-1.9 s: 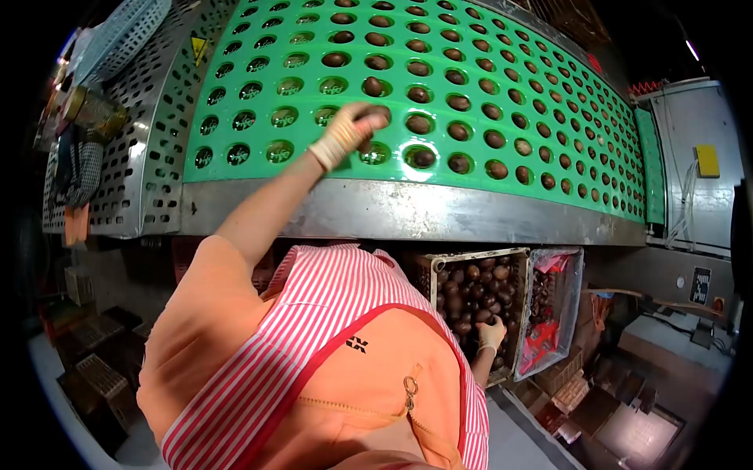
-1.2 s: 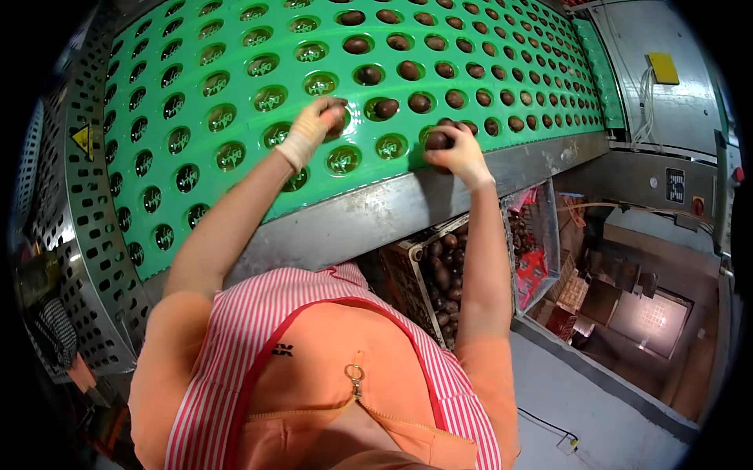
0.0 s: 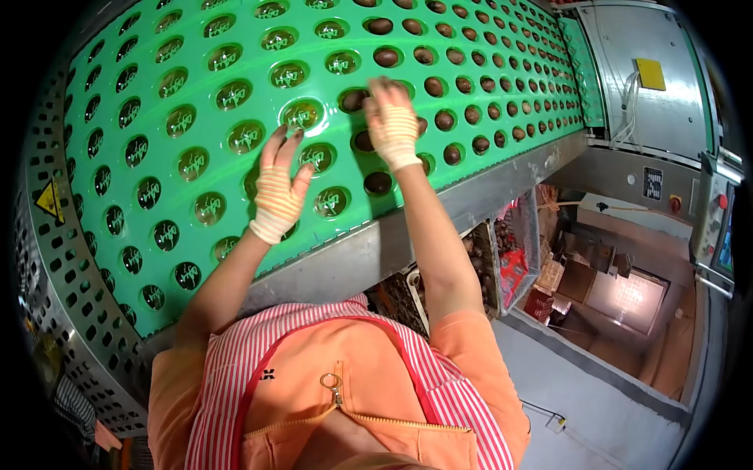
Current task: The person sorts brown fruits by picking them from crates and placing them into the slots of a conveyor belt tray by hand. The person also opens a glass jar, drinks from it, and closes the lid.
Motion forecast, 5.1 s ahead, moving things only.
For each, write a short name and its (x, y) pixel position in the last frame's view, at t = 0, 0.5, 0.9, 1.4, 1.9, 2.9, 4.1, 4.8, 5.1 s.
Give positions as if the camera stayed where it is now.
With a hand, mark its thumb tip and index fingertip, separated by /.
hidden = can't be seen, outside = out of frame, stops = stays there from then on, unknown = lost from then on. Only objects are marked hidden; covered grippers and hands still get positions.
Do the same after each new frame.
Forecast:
handful of brown fruits: hidden hidden hidden hidden (430, 289) (320, 206) (303, 89) hidden hidden
handful of brown fruits: hidden hidden hidden (452, 302) (440, 307) (471, 284) hidden hidden hidden
left hand: (311, 165)/(299, 132) (377, 196)/(389, 181) (415, 173)/(429, 151) (427, 313)/(448, 290) (426, 302)/(435, 287) (341, 238)/(340, 197) (298, 95)/(305, 75) (325, 140)/(323, 118) (399, 226)/(412, 200)
right hand: (370, 106)/(375, 85) (492, 192)/(480, 174) (499, 339)/(495, 327) (439, 306)/(461, 292) (431, 309)/(441, 297) (482, 282)/(481, 267) (367, 93)/(367, 71) (418, 308)/(421, 301) (446, 326)/(463, 319)

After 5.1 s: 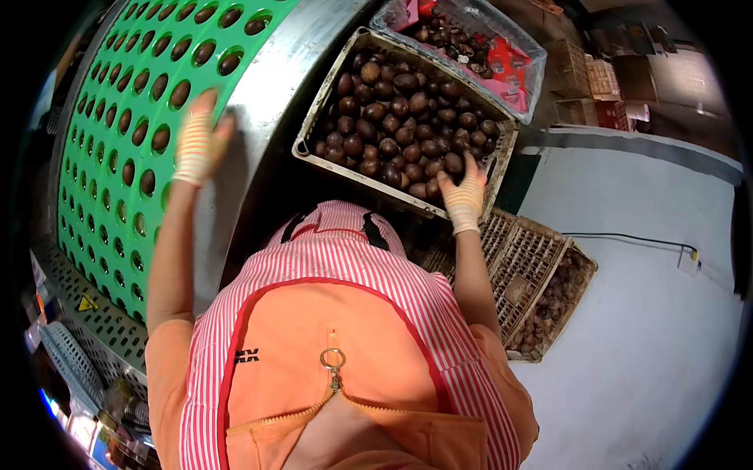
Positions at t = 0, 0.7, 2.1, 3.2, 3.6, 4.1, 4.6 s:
handful of brown fruits: hidden (379, 147) (132, 279) hidden hidden hidden hidden
handful of brown fruits: (455, 164) (432, 148) (98, 203) hidden hidden hidden hidden
left hand: (228, 123)/(217, 99) (382, 166)/(376, 143) (126, 269)/(129, 260) (126, 206)/(122, 196) (126, 196)/(111, 191) (356, 141)/(350, 92) (374, 111)/(366, 87)
right hand: (437, 173)/(459, 152) (418, 164)/(424, 140) (114, 222)/(98, 214) (130, 172)/(119, 166) (245, 190)/(240, 176) (394, 152)/(424, 128) (385, 139)/(405, 122)

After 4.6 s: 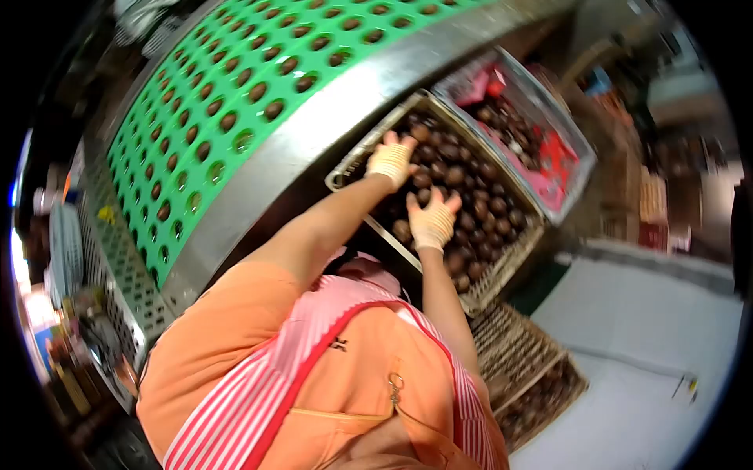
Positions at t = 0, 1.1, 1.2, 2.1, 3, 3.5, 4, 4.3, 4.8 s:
handful of brown fruits: (406, 150) (169, 230) (172, 230) (142, 241) hidden hidden hidden hidden hidden
handful of brown fruits: (431, 199) (276, 148) (207, 161) hidden hidden hidden hidden hidden hidden
handful of brown fruits: hidden hidden hidden hidden hidden hidden (426, 234) (431, 244) (444, 200)
left hand: (411, 170)/(410, 146) (177, 227)/(175, 220) (179, 233)/(175, 224) (144, 238)/(137, 232) (171, 219)/(163, 208) (219, 193)/(207, 175) (399, 233)/(420, 209) (398, 228)/(417, 207) (405, 237)/(415, 213)
right hand: (412, 198)/(436, 188) (267, 164)/(271, 138) (212, 179)/(202, 158) (218, 164)/(204, 155) (233, 160)/(241, 138) (351, 207)/(379, 179) (412, 244)/(435, 218) (418, 254)/(432, 235) (429, 207)/(449, 186)

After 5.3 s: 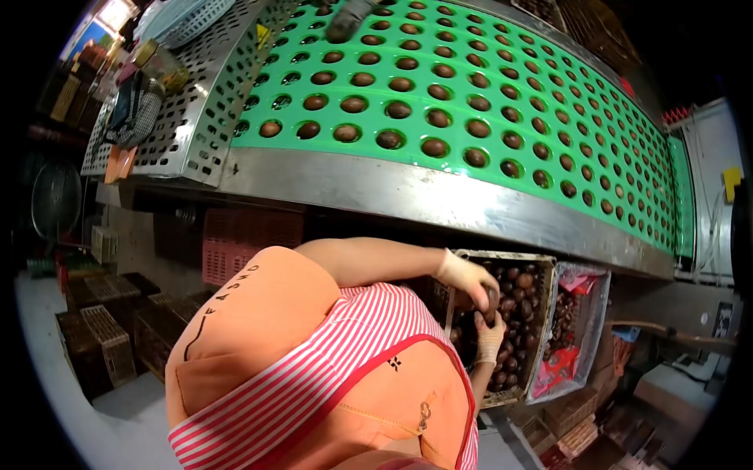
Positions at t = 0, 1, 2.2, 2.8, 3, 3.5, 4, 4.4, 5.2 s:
handful of brown fruits: (488, 318) (420, 181) (401, 134) (374, 106) (391, 102) (337, 116) hidden hidden hidden
left hand: (480, 309)/(489, 304) (299, 46)/(295, 51) (317, 99)/(317, 80) (315, 37)/(306, 28) (336, 38)/(326, 26) (342, 99)/(358, 99) (270, 83)/(270, 79) (255, 99)/(266, 82) (444, 330)/(490, 316)
right hand: (477, 315)/(492, 308) (422, 168)/(432, 171) (382, 132)/(399, 123) (380, 89)/(386, 91) (396, 82)/(404, 89) (329, 110)/(343, 80) (384, 148)/(398, 133) (442, 237)/(453, 229) (479, 367)/(500, 375)

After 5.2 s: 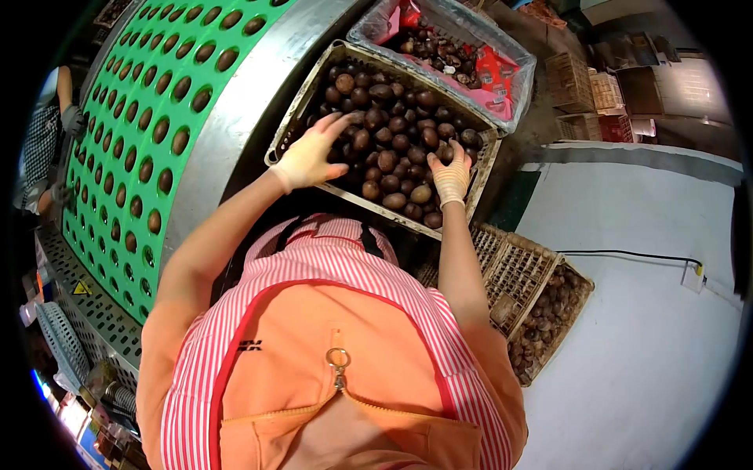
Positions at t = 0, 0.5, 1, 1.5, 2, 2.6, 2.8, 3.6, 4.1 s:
handful of brown fruits: hidden (351, 154) (344, 164) (317, 153) (114, 224) (82, 211) hidden hidden hidden
handful of brown fruits: (446, 153) (441, 171) (410, 164) (392, 149) (98, 151) (94, 130) (114, 122) hidden hidden
left hand: (341, 167)/(347, 115) (358, 179)/(367, 147) (352, 188)/(361, 153) (318, 175)/(322, 149) (122, 225)/(115, 215) (73, 200)/(81, 193) (97, 191)/(94, 182) (110, 216)/(105, 207) (118, 225)/(111, 212)
right hand: (429, 155)/(454, 140) (423, 174)/(435, 154) (392, 170)/(401, 153) (368, 148)/(380, 128) (106, 168)/(93, 150) (94, 137)/(94, 136) (113, 122)/(110, 114) (124, 114)/(117, 111) (410, 117)/(418, 105)

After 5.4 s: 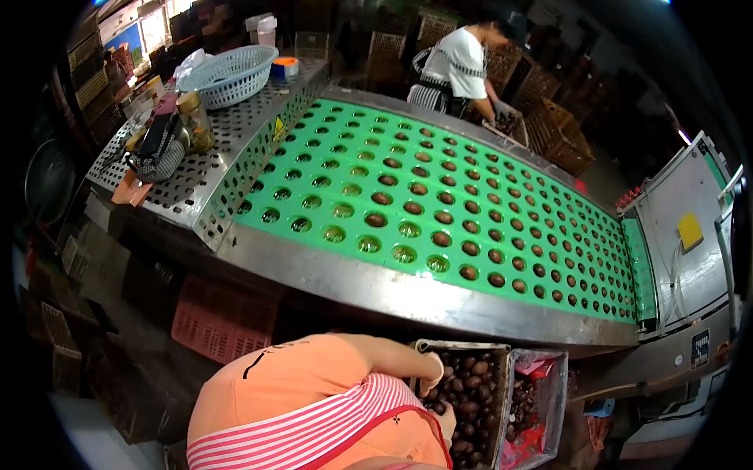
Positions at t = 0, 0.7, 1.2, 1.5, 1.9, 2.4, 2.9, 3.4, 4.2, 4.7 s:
handful of brown fruits: hidden (447, 384) (334, 229) (372, 240) (346, 209) hidden hidden hidden hidden hidden
handful of brown fruits: (438, 408) (451, 431) (414, 251) (410, 231) hidden hidden hidden hidden hidden hidden
handful of brown fruits: hidden hidden hidden hidden hidden hidden hidden (480, 380) (460, 378) (464, 372)
left hand: (421, 394)/(422, 380) (441, 390)/(445, 386) (334, 243)/(339, 232) (365, 249)/(366, 238) (345, 210)/(351, 203) (323, 237)/(333, 228) (381, 288)/(395, 267) (460, 381)/(483, 387) (444, 389)/(459, 387) (443, 394)/(464, 379)
right hand: (428, 412)/(442, 402) (461, 423)/(465, 419) (410, 243)/(422, 237) (408, 239)/(418, 221) (428, 256)/(428, 239) (379, 255)/(387, 241) (447, 402)/(466, 405) (443, 401)/(462, 397) (427, 403)/(444, 395) (427, 409)/(443, 406)

